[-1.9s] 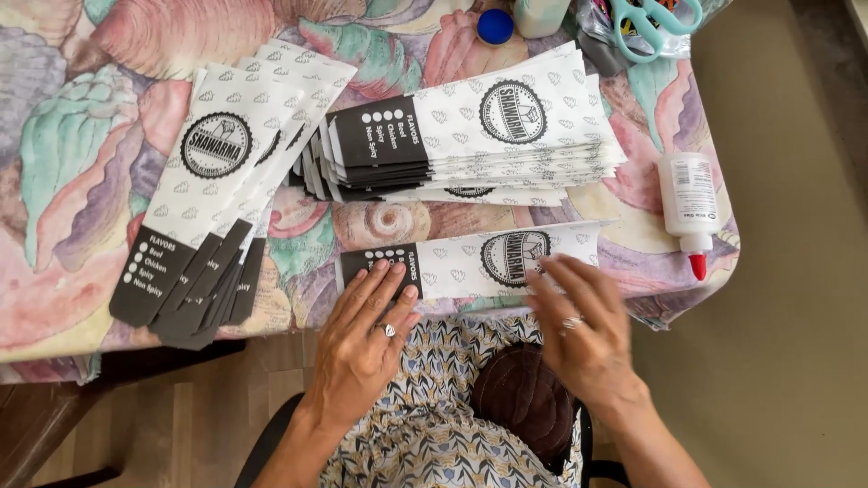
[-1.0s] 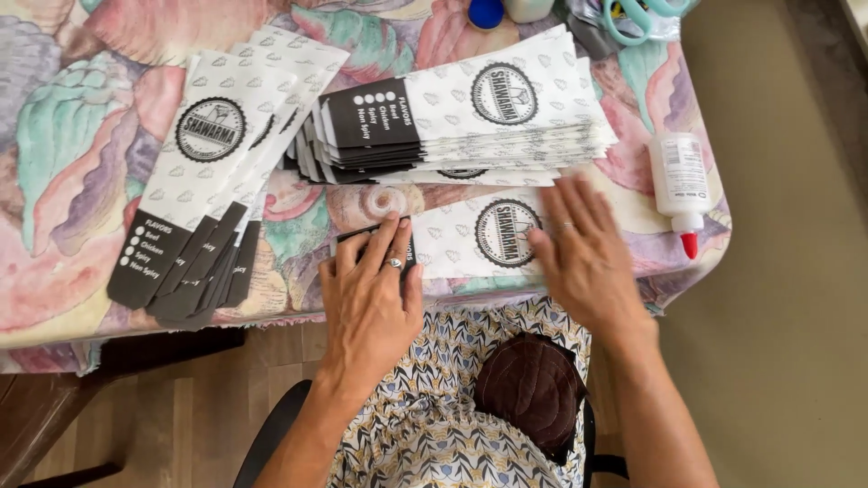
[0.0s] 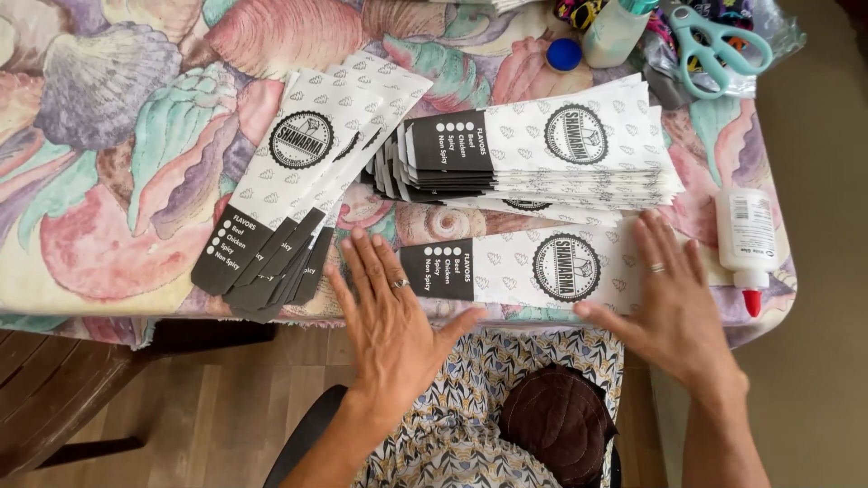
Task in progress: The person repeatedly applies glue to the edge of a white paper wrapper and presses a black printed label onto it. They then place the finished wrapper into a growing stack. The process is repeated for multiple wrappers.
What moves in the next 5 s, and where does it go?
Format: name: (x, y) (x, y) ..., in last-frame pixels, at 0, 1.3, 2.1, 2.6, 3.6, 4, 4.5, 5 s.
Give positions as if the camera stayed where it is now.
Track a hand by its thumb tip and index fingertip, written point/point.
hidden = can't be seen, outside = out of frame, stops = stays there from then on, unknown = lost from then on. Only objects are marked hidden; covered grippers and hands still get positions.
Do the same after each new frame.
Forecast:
white glue bottle with red tip: (747, 239) (755, 229) (774, 299) (797, 300) (533, 279) (609, 348) (709, 351) (739, 238)
black and white shawarma wrapper: (529, 138) (550, 271) (553, 257) (561, 256) (569, 246) (555, 261) (556, 261) (521, 272)
left hand: (482, 314)/(375, 238) (509, 314)/(523, 284) (527, 307)/(498, 297) (521, 255)/(506, 269) (535, 223)/(514, 229) (516, 326)/(539, 287) (439, 311)/(482, 266) (496, 322)/(522, 295)
right hand: (578, 310)/(632, 215) (737, 248)/(793, 219) (749, 306)/(781, 291) (765, 303)/(800, 300) (510, 297)/(536, 274) (608, 364)/(610, 301) (714, 356)/(719, 304) (748, 231)/(776, 204)

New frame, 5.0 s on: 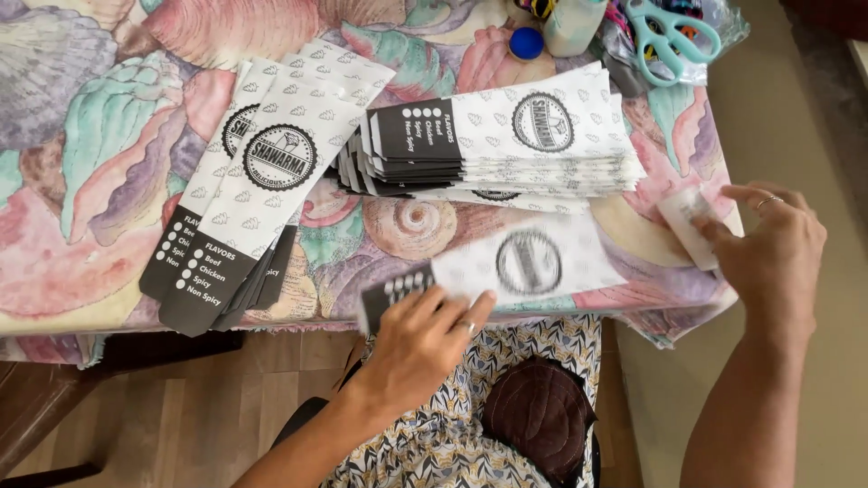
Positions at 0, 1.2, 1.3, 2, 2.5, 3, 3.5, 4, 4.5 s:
white glue bottle with red tip: (694, 228) (708, 232) (708, 232) (800, 309) (718, 288) (671, 290) (486, 288) (728, 236) (712, 234)
black and white shawarma wrapper: (488, 271) (254, 198) stops
black and white shawarma wrapper: (496, 126) (525, 253) stops
left hand: (465, 323)/(490, 295) (443, 289)/(476, 278) (442, 292)/(461, 292) (453, 300)/(471, 279) (466, 262)/(449, 281) (473, 251)/(452, 260) (473, 238)/(452, 259) (490, 329)/(512, 280) (484, 336)/(503, 272)
right hand: (702, 221)/(726, 194) (639, 289)/(638, 275) (712, 247)/(724, 236) (785, 315)/(827, 299) (694, 296)/(742, 281) (654, 302)/(694, 280) (476, 305)/(498, 280) (731, 229)/(763, 234) (486, 339)/(512, 286)

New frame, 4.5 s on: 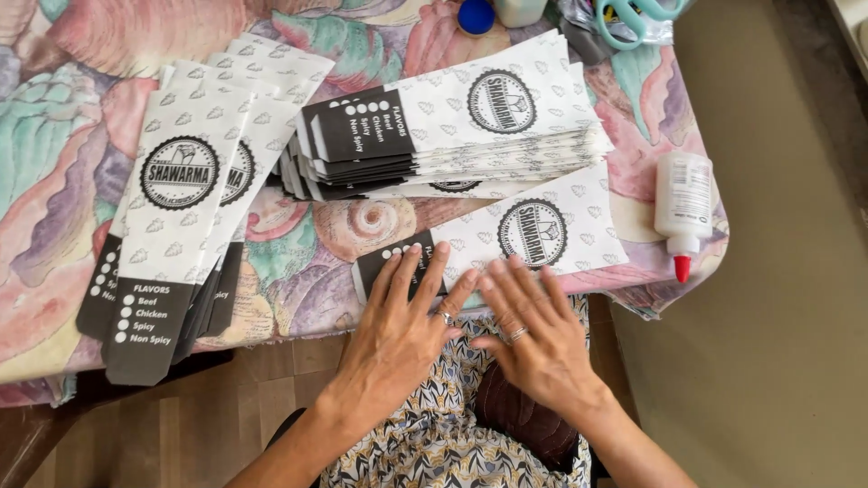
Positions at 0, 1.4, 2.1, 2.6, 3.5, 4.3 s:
white glue bottle with red tip: (684, 203) (684, 203) (684, 203) (690, 200) (700, 256) (517, 281)
black and white shawarma wrapper: (490, 244) (483, 271) (174, 172) (160, 187) stops
black and white shawarma wrapper: (454, 113) (454, 113) (491, 182) (498, 234) (501, 238) (507, 235)
left hand: (462, 333)/(471, 267) (454, 330)/(412, 258) (96, 216)/(71, 203) (463, 287)/(461, 247) (449, 235)/(440, 236) (438, 227)/(435, 240)
right hand: (463, 338)/(482, 281) (581, 217)/(600, 188) (560, 226)/(556, 218) (679, 208)/(736, 185) (689, 269)/(731, 255) (517, 294)/(541, 267)

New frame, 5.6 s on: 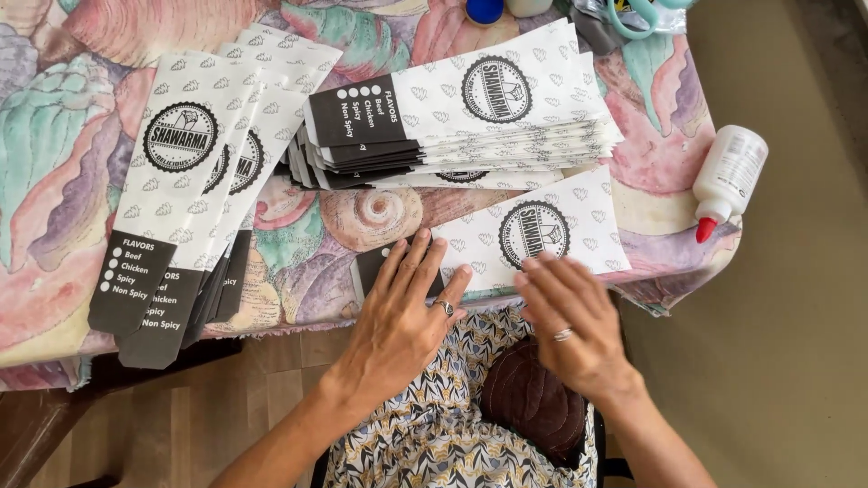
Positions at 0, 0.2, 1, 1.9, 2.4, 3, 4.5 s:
white glue bottle with red tip: (728, 176) (728, 176) (728, 176) (728, 176) (728, 176) (728, 176) (722, 255)
black and white shawarma wrapper: (491, 247) (488, 245) (490, 246) (481, 261) (196, 177) (167, 199) (167, 199)
black and white shawarma wrapper: (448, 100) (448, 100) (448, 100) (448, 100) (447, 114) (481, 240) (488, 237)
left hand: (464, 315)/(471, 268) (437, 300)/(463, 267) (478, 323)/(483, 266) (445, 310)/(475, 276) (114, 205)/(50, 178) (439, 285)/(444, 266) (446, 239)/(437, 235)
right hand: (524, 300)/(520, 281) (503, 309)/(503, 274) (458, 335)/(460, 252) (582, 190)/(601, 154) (524, 141)/(505, 133) (644, 224)/(646, 221) (701, 270)/(754, 272)

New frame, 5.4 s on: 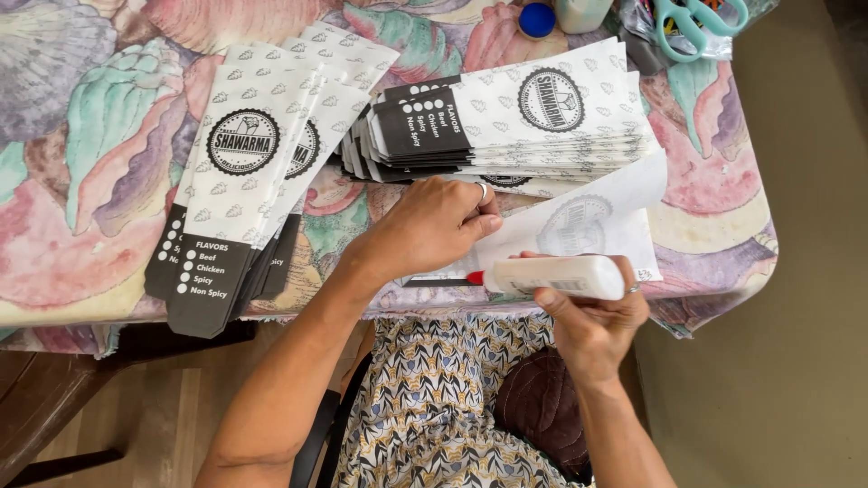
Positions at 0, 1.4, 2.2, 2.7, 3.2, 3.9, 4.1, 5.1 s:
white glue bottle with red tip: (553, 278) (739, 267) (764, 229) (720, 215) (720, 215) (720, 215) (720, 215) (795, 266)
black and white shawarma wrapper: (538, 230) (525, 237) (525, 239) (520, 239) (517, 243) (231, 150) (246, 176) (254, 178)
black and white shawarma wrapper: (505, 111) (505, 111) (505, 111) (505, 111) (505, 111) (512, 132) (534, 211) (538, 236)
left hand: (496, 221)/(480, 231) (503, 278)/(481, 273) (507, 293)/(517, 264) (509, 313)/(528, 264) (448, 312)/(401, 240) (201, 184)/(164, 161) (227, 196)/(185, 174) (502, 244)/(489, 256)
right hand: (528, 294)/(563, 269) (747, 274)/(757, 256) (770, 219)/(794, 216) (507, 316)/(532, 266) (607, 304)/(643, 256) (565, 163)/(556, 147) (592, 239)/(584, 226) (775, 285)/(847, 282)

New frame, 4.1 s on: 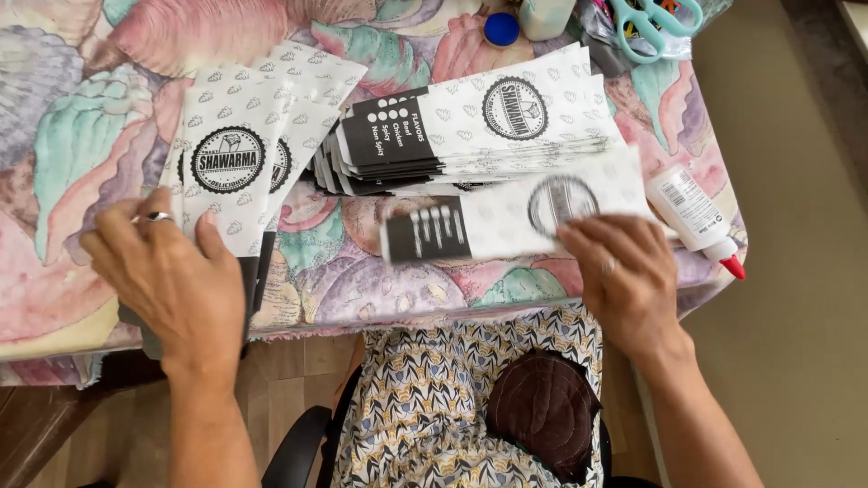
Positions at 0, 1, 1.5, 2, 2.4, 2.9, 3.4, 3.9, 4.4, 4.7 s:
white glue bottle with red tip: (693, 214) (766, 260) (751, 263) (595, 277) (488, 287) (578, 332) (744, 256) (695, 216) (695, 216) (688, 206)
black and white shawarma wrapper: (513, 218) (519, 242) (519, 242) (531, 239) (527, 243) (520, 253) (468, 270) (261, 181) (224, 194) (224, 194)
black and white shawarma wrapper: (469, 119) (469, 119) (469, 119) (469, 119) (469, 119) (469, 119) (469, 119) (469, 119) (509, 239) (514, 242)
left hand: (206, 219)/(161, 200) (485, 253)/(472, 265) (486, 250)/(463, 263) (491, 244)/(470, 253) (481, 236)/(474, 245) (488, 322)/(499, 277) (430, 331)/(427, 291) (195, 235)/(163, 222) (382, 270)/(389, 261) (486, 289)/(487, 252)
right hand: (571, 243)/(562, 231) (750, 279)/(819, 273) (737, 275)/(787, 277) (582, 291)/(624, 265) (482, 303)/(506, 273) (578, 335)/(578, 280) (746, 246)/(747, 236) (567, 151)/(549, 126) (566, 267)/(544, 253) (692, 213)/(732, 172)

